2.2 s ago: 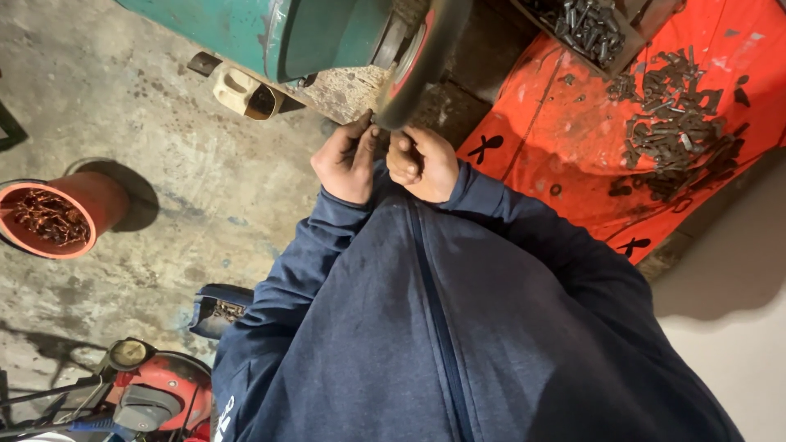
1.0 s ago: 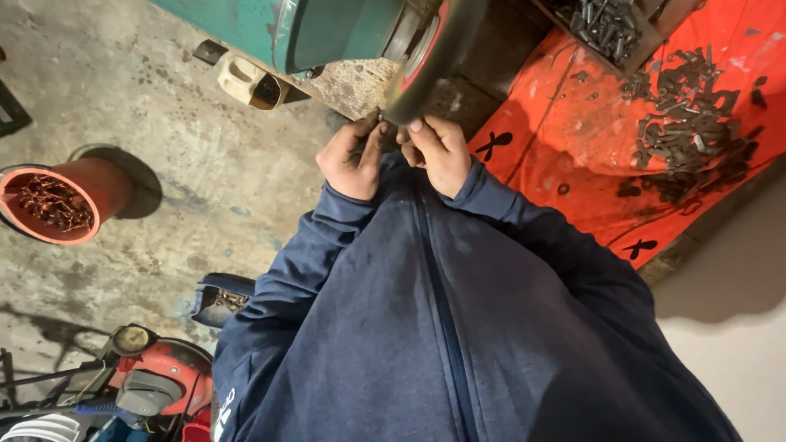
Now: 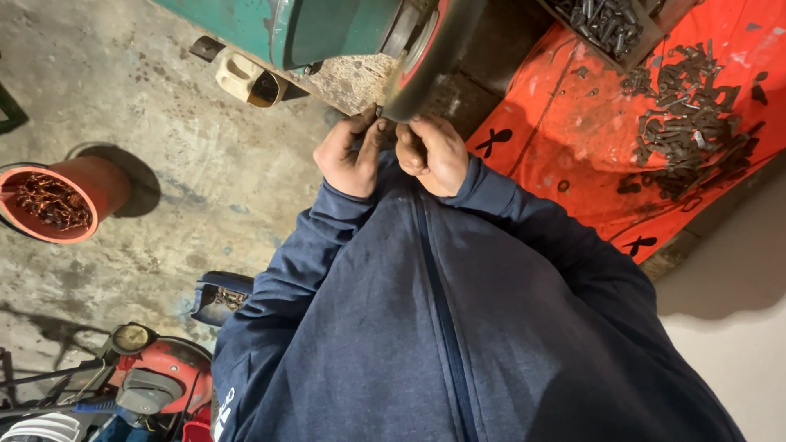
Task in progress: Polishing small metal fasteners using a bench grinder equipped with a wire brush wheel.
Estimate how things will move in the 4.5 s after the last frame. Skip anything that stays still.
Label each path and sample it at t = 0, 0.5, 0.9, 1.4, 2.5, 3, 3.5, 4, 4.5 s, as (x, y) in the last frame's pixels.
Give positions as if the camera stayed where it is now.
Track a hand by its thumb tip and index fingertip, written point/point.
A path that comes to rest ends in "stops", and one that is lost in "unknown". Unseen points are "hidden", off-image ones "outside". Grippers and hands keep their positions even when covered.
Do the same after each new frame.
small metal bolt: (384, 114) (386, 118) (385, 115) (386, 117) (385, 118) (376, 137) (399, 163) (393, 142) (395, 120)
left hand: (380, 122)/(371, 117) (377, 121)/(372, 112) (377, 122)/(372, 113) (380, 123)/(373, 115) (381, 125)/(374, 118) (370, 144)/(364, 143) (387, 172)/(388, 166) (380, 152)/(378, 145) (383, 125)/(388, 123)
right hand: (416, 114)/(409, 138) (407, 124)/(401, 127) (412, 118)/(399, 134) (417, 115)/(403, 125) (416, 118)/(407, 139) (389, 149)/(389, 146) (401, 168)/(410, 153) (406, 150)/(402, 145) (405, 129)/(404, 131)

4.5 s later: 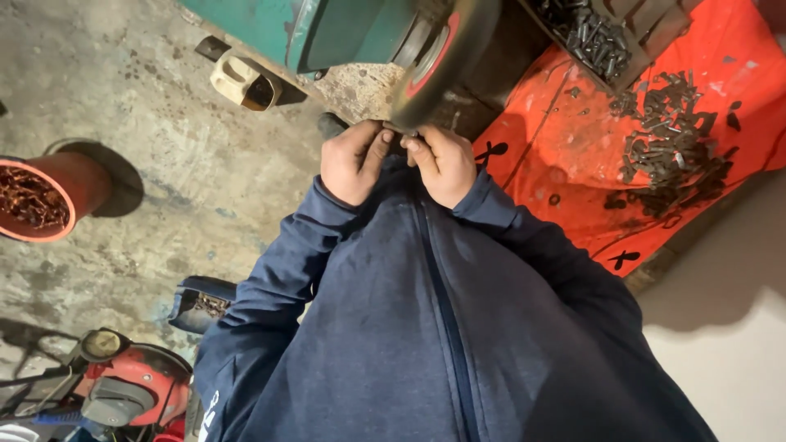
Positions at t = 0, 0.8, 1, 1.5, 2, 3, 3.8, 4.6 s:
left hand: (389, 132)/(393, 131) (402, 134)/(400, 144) (395, 129)/(396, 139) (394, 128)/(395, 139) (395, 130)/(397, 141) (392, 128)/(394, 135) (401, 145)/(400, 156) (394, 134)/(393, 146)
right hand: (409, 138)/(408, 140) (420, 139)/(419, 138) (415, 132)/(415, 121) (413, 133)/(414, 115) (418, 135)/(419, 121) (417, 132)/(421, 125) (424, 142)/(420, 131) (410, 129)/(409, 130)

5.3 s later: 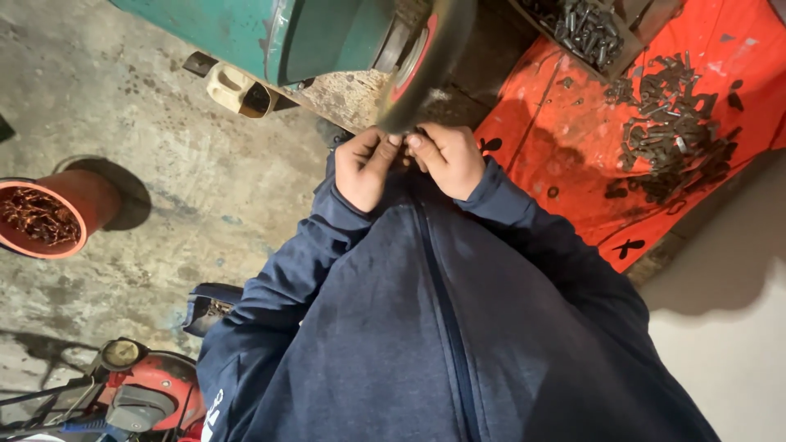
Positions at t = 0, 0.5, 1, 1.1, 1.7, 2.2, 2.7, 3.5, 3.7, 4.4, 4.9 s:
small metal bolt: (405, 133) (403, 132) (396, 132) (393, 130) (405, 132) (403, 132) (397, 132) (404, 133) (394, 133) (407, 151) (406, 139)
left hand: (397, 138)/(405, 148) (389, 138)/(390, 153) (385, 135)/(392, 146) (383, 135)/(390, 146) (391, 138)/(396, 152) (391, 136)/(396, 149) (385, 136)/(393, 148) (391, 137)/(397, 151) (382, 136)/(390, 146) (396, 154)/(403, 151) (391, 144)/(401, 149)
right hand: (410, 135)/(410, 142) (406, 136)/(405, 124) (401, 131)/(397, 119) (399, 133)/(395, 120) (406, 135)/(405, 126) (408, 133)/(411, 124) (405, 130)/(402, 118) (413, 130)/(415, 123) (407, 130)/(407, 127) (407, 171)/(417, 141) (410, 142)/(416, 129)

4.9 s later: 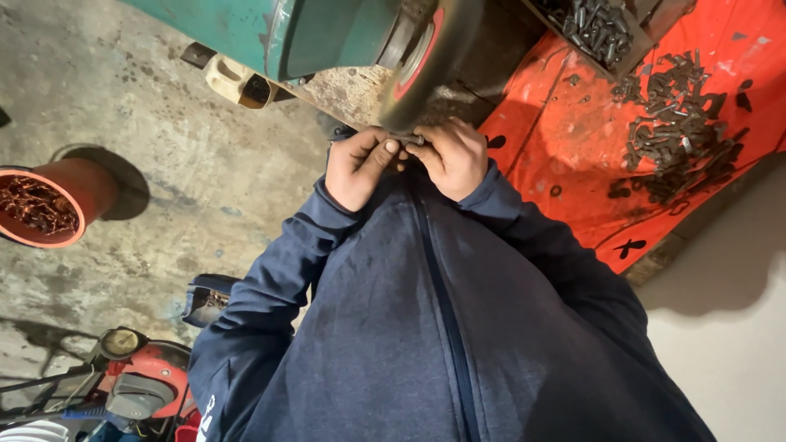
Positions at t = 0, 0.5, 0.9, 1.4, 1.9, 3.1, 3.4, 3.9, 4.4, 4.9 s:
small metal bolt: (408, 139) (414, 129) (399, 131) (411, 129) (433, 124) hidden hidden hidden hidden hidden
small metal bolt: hidden hidden hidden hidden hidden hidden (710, 95) (644, 126) (440, 178) (392, 146)
left hand: (392, 143)/(402, 148) (397, 134)/(408, 145) (384, 133)/(394, 145) (396, 136)/(404, 146) (390, 155)/(396, 165) (495, 203)/(485, 218) (496, 201)/(484, 217) (491, 201)/(483, 202) (431, 186)/(436, 180) (385, 158)/(385, 158)
right hand: (412, 142)/(418, 128) (418, 127)/(419, 116) (405, 126)/(405, 117) (417, 127)/(418, 116) (433, 130)/(438, 119) (705, 112)/(714, 107) (706, 97)/(718, 95) (645, 130)/(652, 128) (445, 187)/(454, 170) (398, 153)/(400, 139)

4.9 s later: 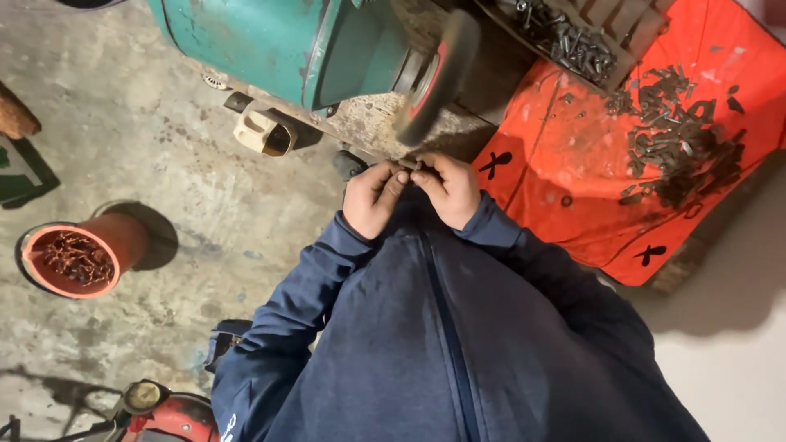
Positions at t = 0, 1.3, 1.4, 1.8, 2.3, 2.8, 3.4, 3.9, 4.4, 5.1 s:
small metal bolt: (410, 166) (421, 154) (421, 152) (410, 152) (411, 154) (418, 153) (414, 153) (408, 154) (411, 162) (419, 154)
left hand: (405, 176)/(405, 177) (414, 159)/(409, 168) (415, 159)/(412, 165) (406, 157)/(401, 167) (405, 159)/(400, 166) (412, 158)/(405, 166) (409, 158)/(404, 167) (403, 158)/(398, 166) (406, 169)/(411, 164) (415, 156)/(421, 168)
right hand: (416, 172)/(417, 160) (428, 157)/(431, 152) (428, 156)/(429, 150) (418, 157)/(420, 150) (418, 155)/(416, 145) (425, 151)/(422, 155) (424, 151)/(419, 149) (415, 154)/(414, 152) (413, 171)/(413, 149) (422, 148)/(424, 144)

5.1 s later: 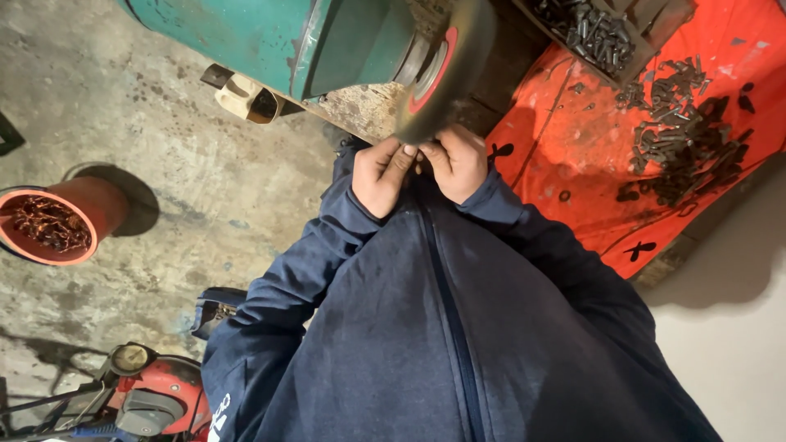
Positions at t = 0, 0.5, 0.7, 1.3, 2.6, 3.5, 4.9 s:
left hand: (412, 147)/(418, 159) (400, 146)/(408, 160) (405, 147)/(408, 161) (404, 149)/(407, 163) (413, 147)/(411, 153) (402, 144)/(400, 154) (403, 155)/(400, 159)

